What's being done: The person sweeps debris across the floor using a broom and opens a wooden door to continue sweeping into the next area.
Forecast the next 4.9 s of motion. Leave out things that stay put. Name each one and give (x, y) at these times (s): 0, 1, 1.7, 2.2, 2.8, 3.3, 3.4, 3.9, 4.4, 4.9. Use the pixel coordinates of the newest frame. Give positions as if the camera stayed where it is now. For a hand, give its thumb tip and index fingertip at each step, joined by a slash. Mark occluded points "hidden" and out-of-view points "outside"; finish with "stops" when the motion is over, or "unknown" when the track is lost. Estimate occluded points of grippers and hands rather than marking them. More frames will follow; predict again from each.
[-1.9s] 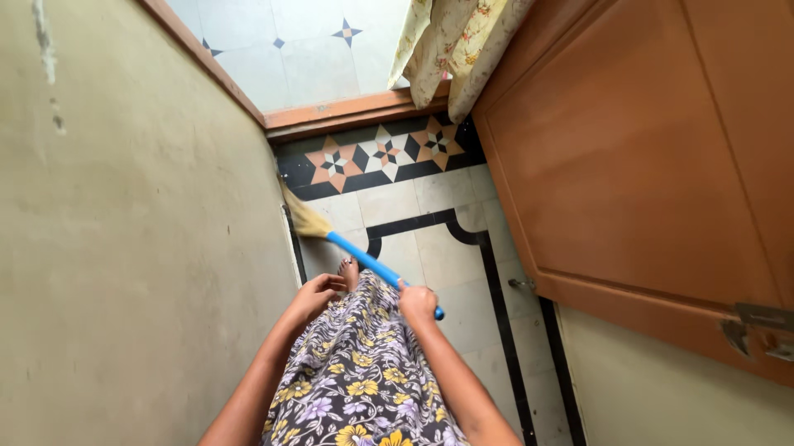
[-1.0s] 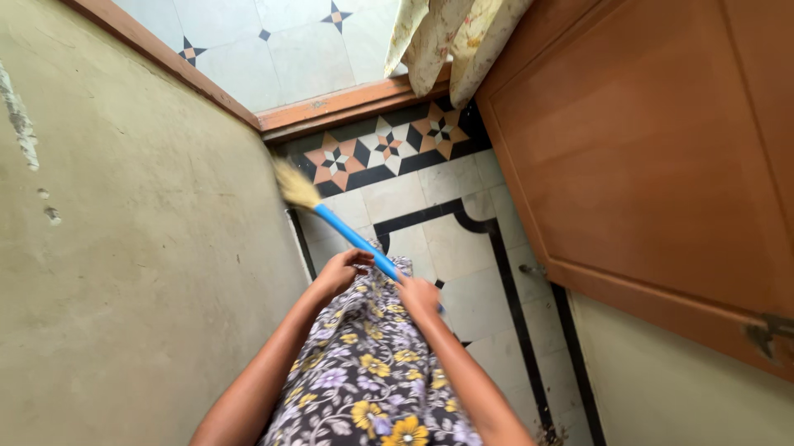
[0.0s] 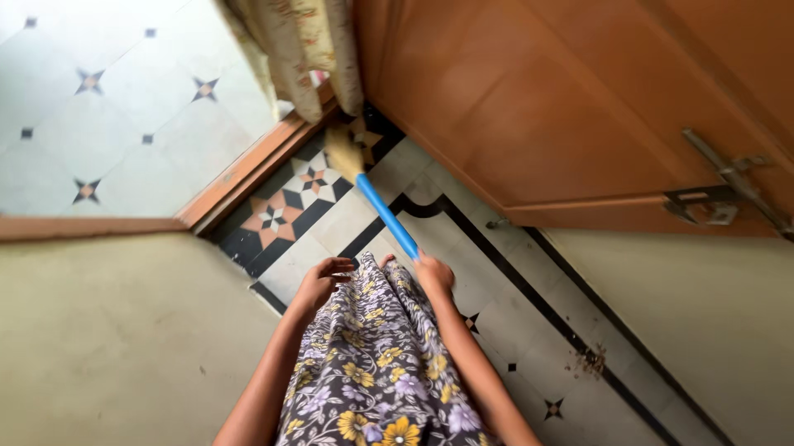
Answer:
grass broom with blue handle: (376, 201) (396, 173) (427, 240) (368, 189) (384, 249) (359, 225) (392, 249) (377, 246) (384, 184) (390, 235)
left hand: (331, 286)/(348, 262) (350, 257)/(368, 243) (334, 380)/(353, 365) (326, 279)/(345, 283) (289, 191)/(299, 191) (275, 198)/(281, 201) (271, 194)/(278, 198) (276, 188)/(285, 190) (245, 171)/(253, 172) (279, 174)/(288, 174)
right hand: (417, 261)/(421, 251) (412, 204)/(403, 215) (403, 274)/(399, 282) (385, 238)/(386, 249) (370, 344)/(378, 338) (380, 284)/(379, 286) (397, 306)/(394, 318) (355, 335)/(369, 329) (396, 239)/(388, 253) (351, 321)/(361, 318)

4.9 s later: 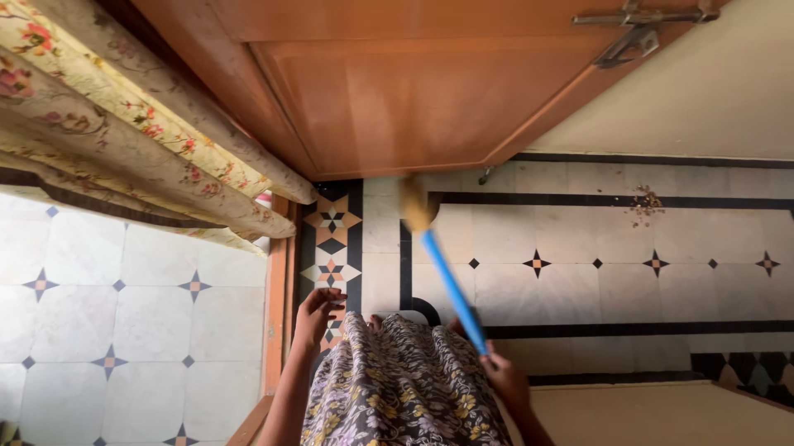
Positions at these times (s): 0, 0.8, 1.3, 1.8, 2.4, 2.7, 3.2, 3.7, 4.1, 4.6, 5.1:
grass broom with blue handle: (440, 263) (490, 237) (414, 301) (469, 278) (502, 295) (481, 311) (607, 271) (512, 308) (544, 259) (507, 282) (629, 253)
left hand: (332, 301)/(338, 294) (364, 306)/(366, 290) (403, 296)/(405, 283) (407, 308)/(410, 299) (464, 290)/(468, 281) (480, 300)/(483, 290) (498, 301)/(501, 292) (517, 288)/(520, 277) (500, 289)/(502, 279) (515, 253)/(519, 243) (512, 181)/(515, 173)
right hand: (478, 350)/(481, 340) (492, 295)/(498, 294) (484, 355)/(474, 339) (522, 311)/(525, 315) (569, 377)/(571, 361) (540, 333)/(540, 339) (647, 341)/(649, 336) (568, 346)/(569, 350) (581, 307)/(583, 303) (568, 332)/(569, 325) (666, 308)/(670, 311)

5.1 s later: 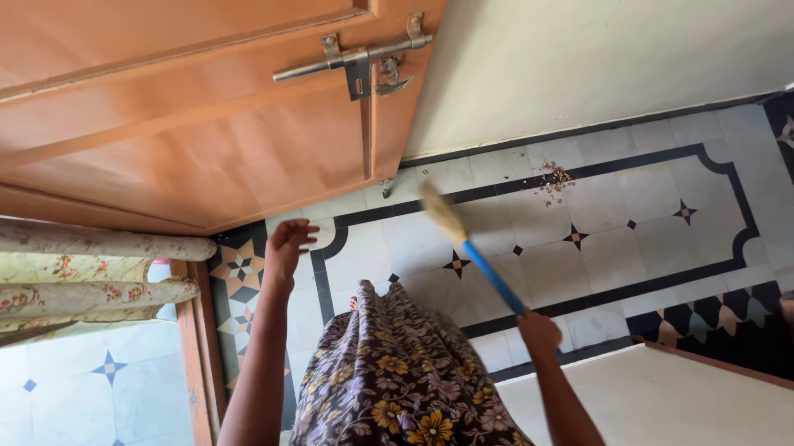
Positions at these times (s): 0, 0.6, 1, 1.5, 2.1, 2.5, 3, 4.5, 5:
grass broom with blue handle: (480, 263) (476, 218) (547, 199) (498, 195) (536, 217) (535, 237) (524, 233) (303, 229) (304, 228)
brown wooden door with metal latch: (211, 105) (211, 105) (261, 90) (255, 108) (253, 133) (270, 172) (232, 223) (182, 393) (182, 393)
left hand: (303, 233)/(306, 223) (424, 31)/(383, 1) outside outside (381, 6)/(377, 26) (425, 144)/(378, 146) (480, 232)/(427, 247) (397, 255)/(359, 273) (340, 251)/(304, 271)
right hand: (516, 315)/(524, 314) (532, 244)/(535, 241) (622, 254)/(622, 248) (554, 218)/(553, 213) (601, 269)/(601, 259) (593, 266)/(593, 258) (611, 270)/(604, 256) (366, 226)/(371, 230) (394, 224)/(394, 231)

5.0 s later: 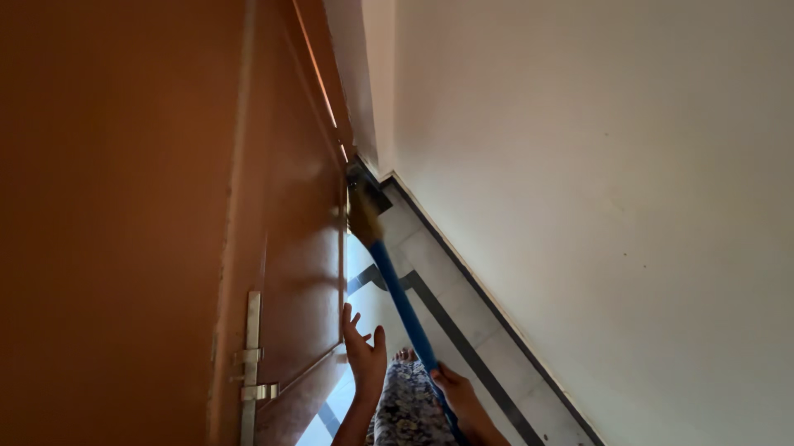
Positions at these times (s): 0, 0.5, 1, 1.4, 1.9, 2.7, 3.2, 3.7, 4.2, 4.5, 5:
grass broom with blue handle: (387, 273) (407, 246) (421, 254) (454, 283) (516, 437) (448, 288) outside outside outside outside (410, 367)
left hand: (381, 326)/(347, 303) (376, 327)/(344, 306) (384, 306)/(362, 287) (394, 331)/(376, 310) (438, 401)/(423, 375) (381, 376)/(370, 353) (460, 429)/(451, 401) outside/(458, 435) outside/(445, 430) outside/(463, 427) (392, 412)/(388, 390)
right hand: (432, 360)/(425, 363) (426, 286)/(425, 301) (453, 333)/(454, 319) (464, 354)/(464, 344) outside (446, 373)/(458, 349) outside outside outside outside outside/(451, 421)

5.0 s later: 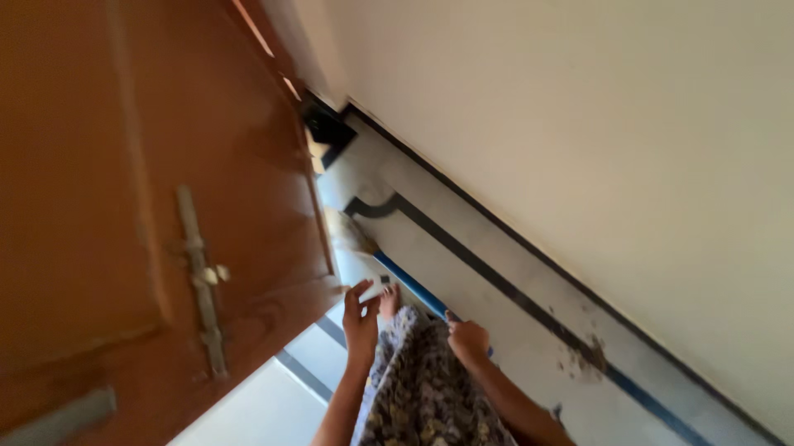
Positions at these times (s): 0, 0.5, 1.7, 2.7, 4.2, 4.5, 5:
grass broom with blue handle: (395, 269) (338, 156) (366, 188) (373, 309) (456, 310) (526, 372) (495, 339)
brown wooden door with metal latch: (155, 211) (155, 211) (155, 211) (155, 211) (226, 171) (253, 147) (354, 92)
left hand: (374, 298)/(366, 281) (333, 275)/(324, 264) (340, 280)/(338, 267) (339, 333)/(337, 326) (261, 344)/(261, 318) (334, 317)/(333, 305) (453, 248)/(441, 230)
right hand: (448, 327)/(444, 307) (370, 209)/(376, 203) (385, 233)/(387, 241) (413, 350)/(412, 335) (490, 371)/(490, 359) outside/(536, 441) outside/(534, 444)

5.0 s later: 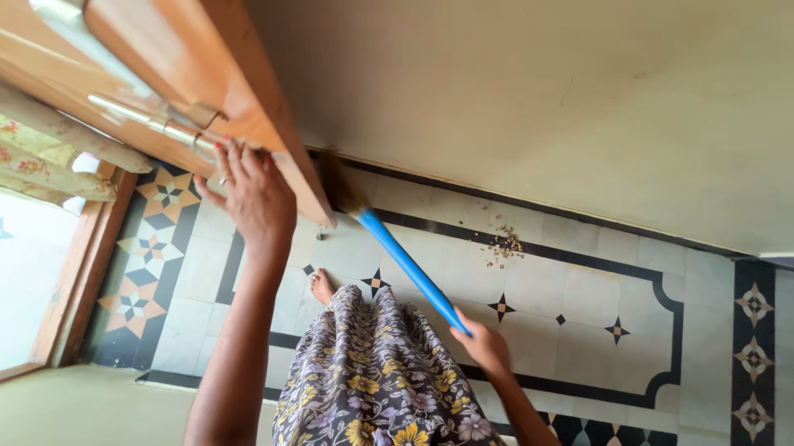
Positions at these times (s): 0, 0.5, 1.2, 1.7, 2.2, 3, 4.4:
grass broom with blue handle: (391, 244) (388, 206) (395, 228) (451, 217) (460, 233) (488, 230) (544, 254)
brown wooden door with metal latch: (167, 93) (189, 44) (205, 19) (200, 18) (216, 14) outside (259, 20)
left hand: (267, 158)/(251, 149) (316, 74)/(285, 59) (336, 27)/(303, 8) (337, 24)/(304, 7) (330, 22)/(296, 7) (331, 19)/(299, 5) (399, 172)/(390, 130)
right hand: (452, 330)/(457, 309) (429, 276)/(436, 262) (445, 344)/(451, 319) (493, 304)/(505, 298) (532, 339)/(539, 336) (518, 307)/(529, 304) (557, 340)/(568, 341)

